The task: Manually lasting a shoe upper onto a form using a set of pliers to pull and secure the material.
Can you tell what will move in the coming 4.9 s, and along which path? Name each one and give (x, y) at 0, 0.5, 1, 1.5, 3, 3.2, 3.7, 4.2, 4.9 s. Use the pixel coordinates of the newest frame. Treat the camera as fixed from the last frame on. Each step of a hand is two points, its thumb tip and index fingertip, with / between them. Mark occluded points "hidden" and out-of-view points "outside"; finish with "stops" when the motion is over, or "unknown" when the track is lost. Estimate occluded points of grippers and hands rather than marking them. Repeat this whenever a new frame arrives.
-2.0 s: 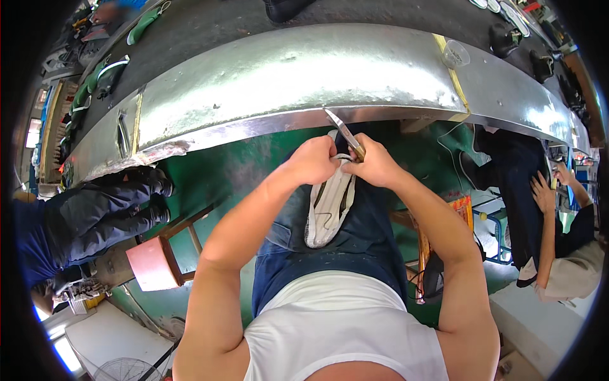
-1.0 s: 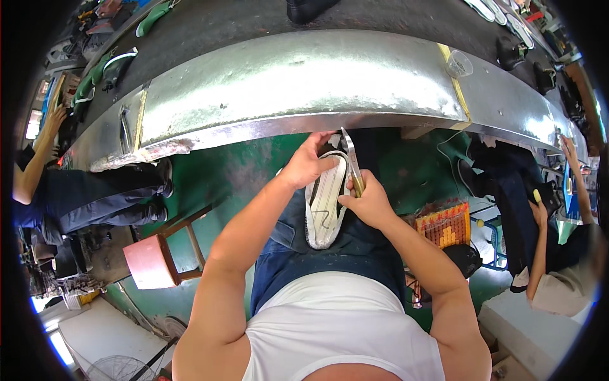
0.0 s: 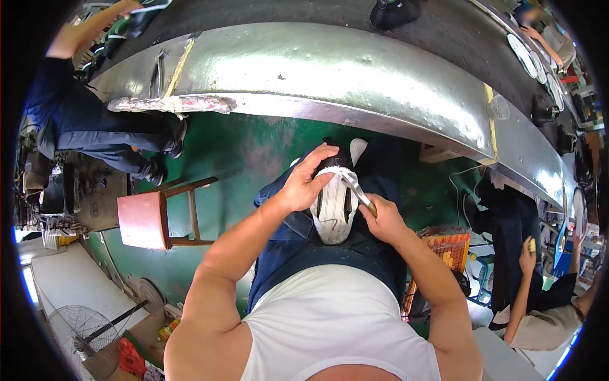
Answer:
black boot on a last with white insole: (334, 201) (338, 203) (340, 202) (344, 196) (358, 191) (358, 191) (359, 194) (362, 193) (357, 197)
metal lasting pliers: (360, 193) (361, 200) (382, 187) (379, 195) (368, 213) (378, 205) (389, 195) (372, 183) (366, 206)
left hand: (326, 175)/(336, 152) (335, 182)/(342, 158) (339, 176)/(341, 151) (334, 188)/(327, 183) (337, 178)/(340, 177) (340, 179)/(339, 174) (352, 199)/(355, 174) (358, 220)/(363, 188) (347, 215)/(335, 187)
right hand: (359, 209)/(361, 200) (367, 219)/(369, 208) (376, 217)/(372, 211) (376, 220)/(380, 211) (372, 227)/(377, 219) (386, 223)/(389, 213) (394, 216)/(400, 216) (379, 196)/(387, 200) (375, 214)/(378, 216)

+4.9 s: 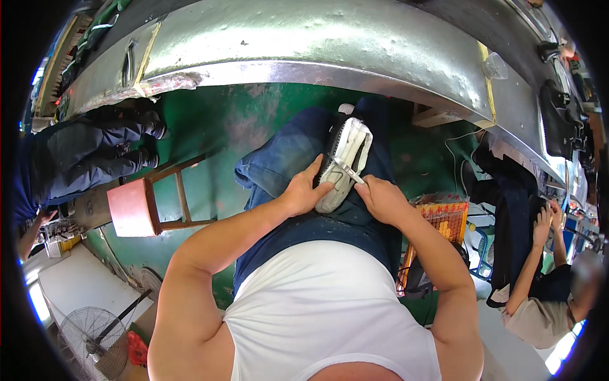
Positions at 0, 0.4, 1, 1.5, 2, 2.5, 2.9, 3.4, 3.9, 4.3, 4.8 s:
black boot on a last with white insole: (342, 163) (341, 157) (329, 171) (350, 158) (332, 181) (344, 172) (339, 163) (340, 163) (341, 162) (344, 166) (343, 167)
metal lasting pliers: (350, 172) (361, 173) (381, 131) (319, 143) (367, 137) (322, 117) (361, 185) (357, 182) (357, 179) (368, 193) (348, 164)
left hand: (331, 183)/(318, 154) (325, 187)/(318, 146) (330, 196)/(311, 162) (333, 199)/(320, 165) (336, 199)/(310, 163) (340, 205)/(327, 167) (338, 195)/(314, 161) (339, 200)/(315, 166) (338, 198)/(311, 162) (341, 177)/(319, 167) (340, 179)/(322, 163)
right hand: (360, 182)/(365, 183) (366, 186)/(365, 195) (371, 115)/(359, 136) (317, 124)/(310, 151) (353, 125)/(345, 141) (300, 126)/(298, 146) (369, 206)/(370, 208) (360, 195)/(372, 196) (360, 194)/(374, 194) (371, 207)/(379, 213) (357, 176)/(370, 186)

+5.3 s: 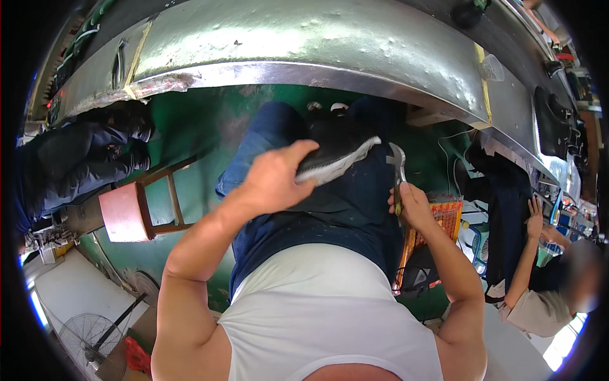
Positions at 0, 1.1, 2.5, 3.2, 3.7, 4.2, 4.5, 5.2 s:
black boot on a last with white insole: (335, 150) (348, 172) (355, 167) (353, 170) (351, 165) (353, 170) (349, 170) (355, 167)
metal lasting pliers: (399, 175) (371, 181) (375, 186) (375, 177) (372, 184) (379, 188) (377, 181) (394, 178)
left hand: (311, 182)/(311, 140) (330, 173)/(330, 163) (335, 182)/(334, 181) (336, 160)/(336, 146) (343, 188)/(335, 143) (349, 188)/(345, 139) (346, 180)/(337, 138) (349, 173)/(361, 149)
right hand: (401, 183)/(391, 194) (371, 199)/(367, 201) (392, 208)/(388, 190) (397, 202)/(402, 193) (390, 187)/(382, 174) (398, 199)/(391, 175) (392, 206)/(382, 181) (398, 192)/(395, 201)

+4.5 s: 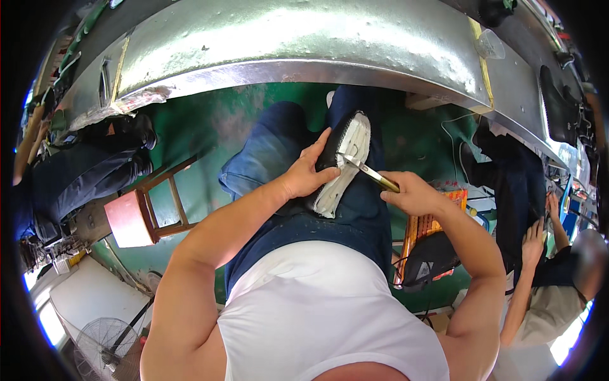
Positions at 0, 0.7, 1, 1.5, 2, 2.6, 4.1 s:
black boot on a last with white insole: (341, 163) (345, 159) (345, 160) (346, 159) (341, 161) (345, 163) (351, 112)
metal lasting pliers: (370, 172) (388, 169) (374, 134) (361, 150) (360, 198) (363, 205) (437, 41)
left hand: (337, 173)/(326, 129) (339, 166)/(351, 140) (339, 168)/(354, 143) (342, 164)/(323, 127) (350, 167)/(334, 131) (331, 192)/(320, 145) (271, 73)/(347, 86)
right hand: (388, 198)/(377, 173) (393, 184)/(390, 193) (378, 152)/(381, 165) (369, 170)/(377, 172) (376, 216)/(376, 200) (368, 217)/(378, 210) (437, 59)/(450, 52)

